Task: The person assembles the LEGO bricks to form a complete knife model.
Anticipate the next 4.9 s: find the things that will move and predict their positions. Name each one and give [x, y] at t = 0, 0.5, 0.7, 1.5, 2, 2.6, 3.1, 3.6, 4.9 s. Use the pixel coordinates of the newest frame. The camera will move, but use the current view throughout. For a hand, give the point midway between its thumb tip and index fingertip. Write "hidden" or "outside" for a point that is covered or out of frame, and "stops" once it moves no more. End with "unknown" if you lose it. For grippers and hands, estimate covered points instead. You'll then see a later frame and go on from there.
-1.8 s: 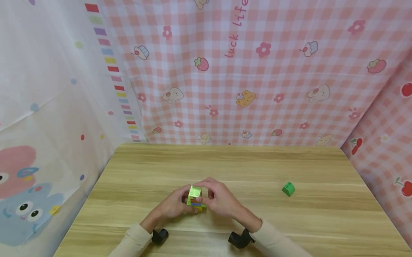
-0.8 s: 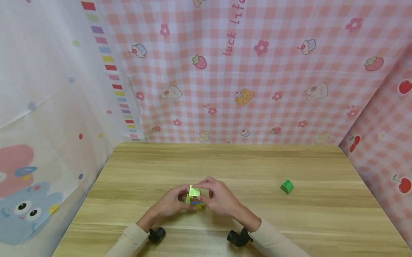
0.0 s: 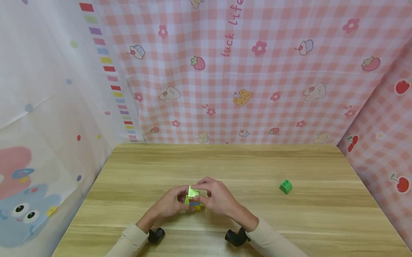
right hand: [192, 191] [191, 191] [192, 191] [192, 192] [193, 191] [192, 191] [210, 181] [248, 169] [281, 177]

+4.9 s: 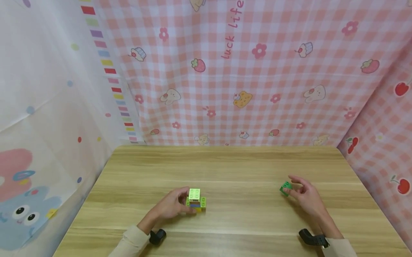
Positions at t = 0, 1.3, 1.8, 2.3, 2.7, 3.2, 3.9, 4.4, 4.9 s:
green curved LEGO brick: [286, 188] [286, 187] [275, 184] [264, 179] [252, 176] [239, 174] [218, 175] [200, 184] [195, 189]
right hand: [282, 179] [280, 182] [270, 179] [258, 175] [247, 173] [235, 171] [214, 173] [196, 183] [191, 187]

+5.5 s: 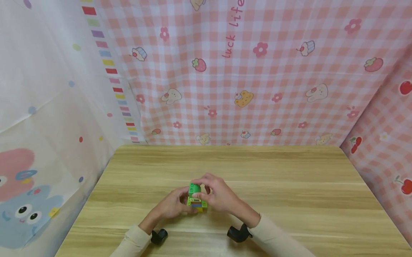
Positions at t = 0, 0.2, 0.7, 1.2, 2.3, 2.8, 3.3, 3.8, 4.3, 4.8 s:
multicolored LEGO stack with yellow base: [197, 206] [197, 206] [197, 206] [197, 206] [196, 206] [197, 205] [204, 199] [209, 195] [217, 190] [223, 187]
light green printed LEGO brick: [196, 199] [196, 199] [196, 199] [195, 199] [194, 198] [195, 199] [204, 190] [210, 184] [219, 174] [225, 170]
green curved LEGO brick: [195, 189] [195, 189] [195, 189] [195, 190] [195, 191] [195, 191] [205, 180] [212, 174] [220, 165] [225, 162]
left hand: [199, 199] [198, 200] [198, 200] [199, 199] [198, 200] [199, 200] [202, 195] [207, 190] [214, 181] [220, 178]
right hand: [192, 188] [192, 188] [192, 188] [192, 188] [193, 188] [193, 189] [202, 178] [210, 171] [219, 164] [224, 164]

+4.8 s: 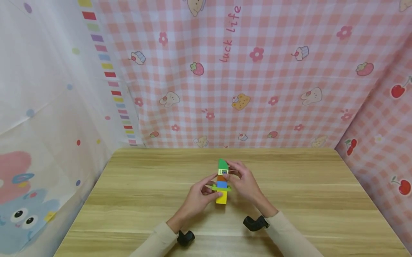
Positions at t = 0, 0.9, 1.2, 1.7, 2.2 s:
green curved LEGO brick: [223, 164] [227, 168] [228, 169] stops
right hand: [222, 165] [227, 170] stops

